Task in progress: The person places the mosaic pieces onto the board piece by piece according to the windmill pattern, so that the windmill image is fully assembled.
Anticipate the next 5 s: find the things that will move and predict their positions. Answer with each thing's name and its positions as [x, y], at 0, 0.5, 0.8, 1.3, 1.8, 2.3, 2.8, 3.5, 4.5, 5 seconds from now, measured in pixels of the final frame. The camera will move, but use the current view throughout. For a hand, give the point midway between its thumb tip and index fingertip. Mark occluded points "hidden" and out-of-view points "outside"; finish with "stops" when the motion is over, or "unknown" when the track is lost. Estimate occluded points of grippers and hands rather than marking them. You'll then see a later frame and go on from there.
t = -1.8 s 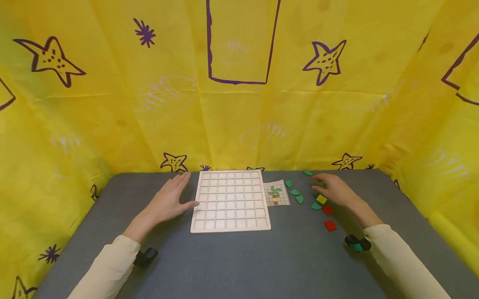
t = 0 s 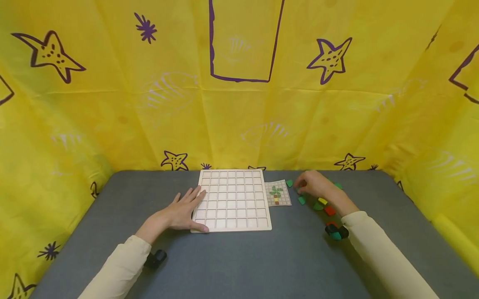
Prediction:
green quarter-circle tile: [297, 188] [300, 176] [296, 174] [279, 173] [253, 178] [238, 179] [231, 181] stops
right hand: [295, 190] [297, 178] [292, 174] [275, 173] [249, 176] [233, 177] [226, 180] [226, 181] [264, 171] [283, 177]

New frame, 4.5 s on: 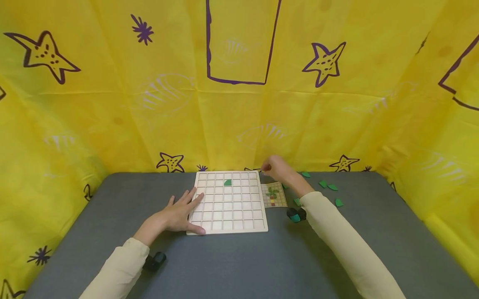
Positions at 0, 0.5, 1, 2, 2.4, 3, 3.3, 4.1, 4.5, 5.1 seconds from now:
green quarter-circle tile: [285, 185] [285, 185] [286, 185] [286, 184] [291, 185] [287, 176] [280, 176] [253, 178] [239, 183] [229, 188]
right hand: [260, 173] [279, 179] [282, 187] [284, 188] [289, 186] [283, 176] [276, 176] [250, 178] [236, 184] [226, 188]

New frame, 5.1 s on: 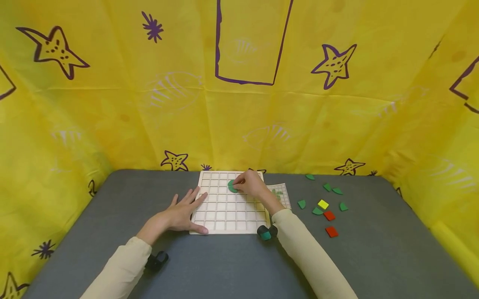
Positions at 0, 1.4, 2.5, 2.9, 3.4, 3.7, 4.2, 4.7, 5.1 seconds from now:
green quarter-circle tile: [302, 204] [302, 204] [302, 204] [302, 204] [302, 204] [303, 203] [299, 200] [294, 199] [292, 195]
right hand: [230, 188] [229, 189] [266, 186] [284, 188] [299, 197] [302, 207] [296, 201] [292, 200] [289, 195]

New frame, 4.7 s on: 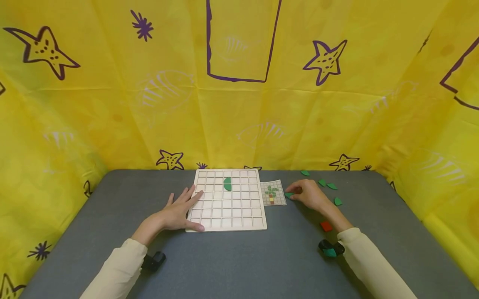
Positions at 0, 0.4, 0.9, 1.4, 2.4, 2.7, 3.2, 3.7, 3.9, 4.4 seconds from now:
green quarter-circle tile: [289, 195] [287, 191] [271, 183] [257, 184] [236, 188] stops
right hand: [287, 196] [284, 192] [268, 182] [253, 182] [232, 186] [231, 187] [232, 188] [232, 189] [233, 190] [251, 188]

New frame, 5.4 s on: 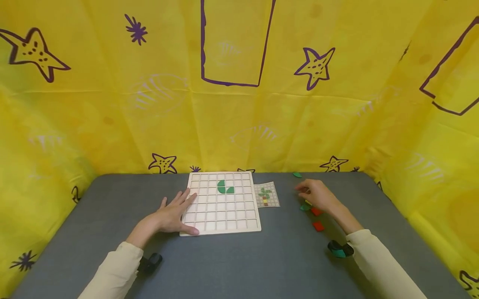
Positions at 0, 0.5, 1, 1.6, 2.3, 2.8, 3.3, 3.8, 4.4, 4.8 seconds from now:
green quarter-circle tile: [329, 202] [329, 202] [329, 202] [330, 200] [312, 188] [291, 184] [276, 184] [264, 183] [246, 187] [239, 189]
right hand: [296, 194] [319, 201] [327, 205] [328, 201] [312, 190] [290, 186] [275, 184] [262, 185] [244, 188] [237, 189]

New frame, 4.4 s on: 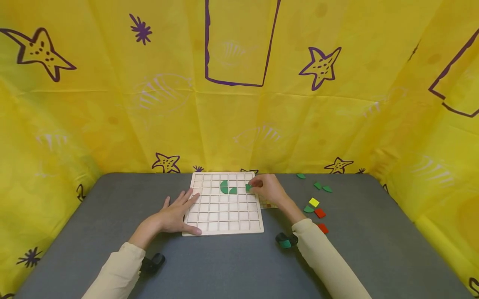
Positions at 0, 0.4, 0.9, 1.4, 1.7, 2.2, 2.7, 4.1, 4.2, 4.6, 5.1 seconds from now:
green quarter-circle tile: [308, 209] [308, 209] [308, 209] [308, 209] [308, 209] [308, 209] [308, 209] [308, 208] [307, 207] [307, 203] [302, 196]
right hand: [247, 188] [240, 190] [240, 190] [243, 189] [252, 188] [268, 188] [282, 191] [304, 211] [304, 211] [304, 206] [299, 199]

